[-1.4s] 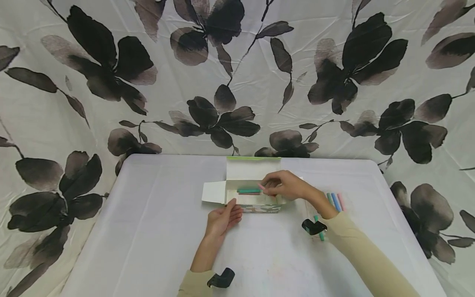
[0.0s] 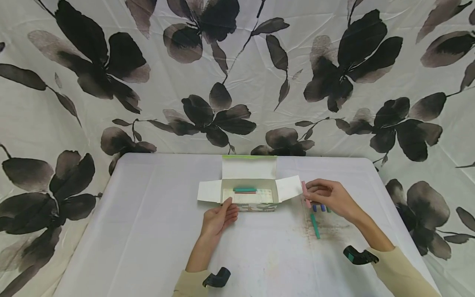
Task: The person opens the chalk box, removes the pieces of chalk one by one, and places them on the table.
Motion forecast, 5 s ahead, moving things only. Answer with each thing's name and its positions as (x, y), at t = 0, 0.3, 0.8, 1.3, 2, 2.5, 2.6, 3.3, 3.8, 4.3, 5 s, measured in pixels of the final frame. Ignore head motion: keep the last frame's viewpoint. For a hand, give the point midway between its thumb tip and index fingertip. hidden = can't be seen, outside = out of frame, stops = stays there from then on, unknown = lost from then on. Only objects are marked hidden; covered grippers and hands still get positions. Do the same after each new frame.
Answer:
pink chalk stick: (307, 195) (314, 201) (323, 219) (324, 228) (321, 220) stops
right hand: (298, 191) (305, 197) (314, 212) (314, 221) (315, 202) (308, 184) (305, 182) (274, 177) (252, 183) (240, 196) (232, 201)

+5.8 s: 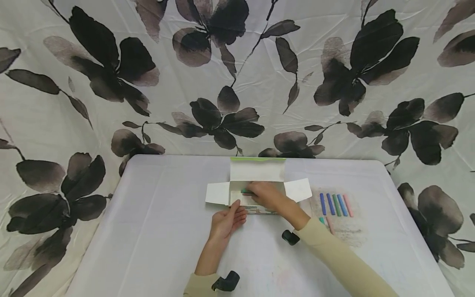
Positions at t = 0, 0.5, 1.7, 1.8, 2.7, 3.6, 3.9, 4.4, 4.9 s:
teal chalk stick: (246, 191) (246, 191) (248, 199) (248, 199) (271, 188) (307, 191) (320, 199) (332, 212) (340, 228)
right hand: (241, 193) (242, 193) (244, 196) (243, 196) (260, 186) (299, 185) (311, 191) (325, 204) (331, 218)

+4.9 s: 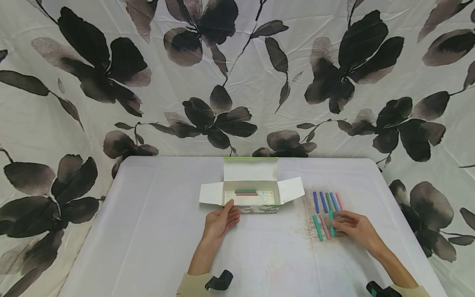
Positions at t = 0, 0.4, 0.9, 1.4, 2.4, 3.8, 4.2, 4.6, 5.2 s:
right hand: (324, 215) (320, 222) (322, 211) (314, 193) (277, 179) (245, 195) (244, 195) (243, 195) (234, 196)

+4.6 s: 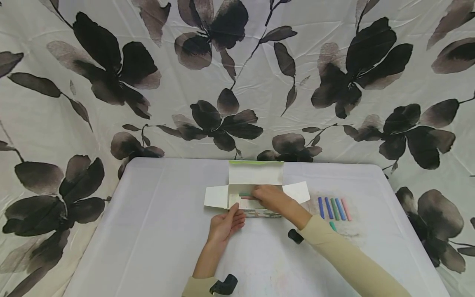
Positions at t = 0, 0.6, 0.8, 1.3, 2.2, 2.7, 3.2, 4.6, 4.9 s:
pink chalk stick: (249, 198) (249, 198) (247, 199) (255, 194) (281, 188) (304, 190) (323, 201) (341, 231) (341, 231)
right hand: (248, 197) (239, 199) (239, 199) (242, 192) (271, 185) (295, 187) (315, 197) (331, 219) (327, 204)

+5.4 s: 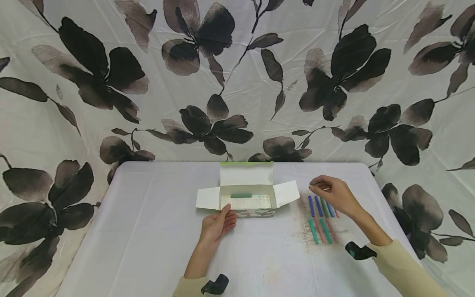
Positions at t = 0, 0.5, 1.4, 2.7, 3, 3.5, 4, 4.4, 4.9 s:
dark green chalk stick: (241, 196) (241, 196) (241, 196) (241, 196) (241, 196) (238, 199) (250, 193) (257, 188) (269, 187)
right hand: (302, 186) (276, 180) (244, 192) (234, 198) (236, 198) (235, 197) (242, 194) (250, 190) (261, 188)

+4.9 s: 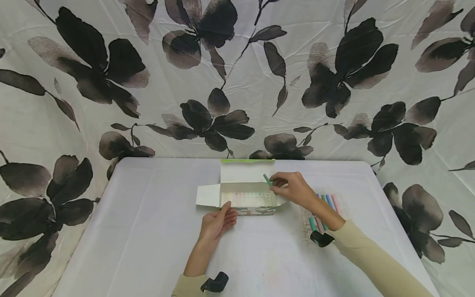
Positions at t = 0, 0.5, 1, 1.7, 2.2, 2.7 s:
dark green chalk stick: (270, 184) (286, 183) (302, 187) (323, 203) (336, 220) (339, 228)
right hand: (262, 185) (277, 184) (293, 189) (315, 202) (326, 216) (330, 227)

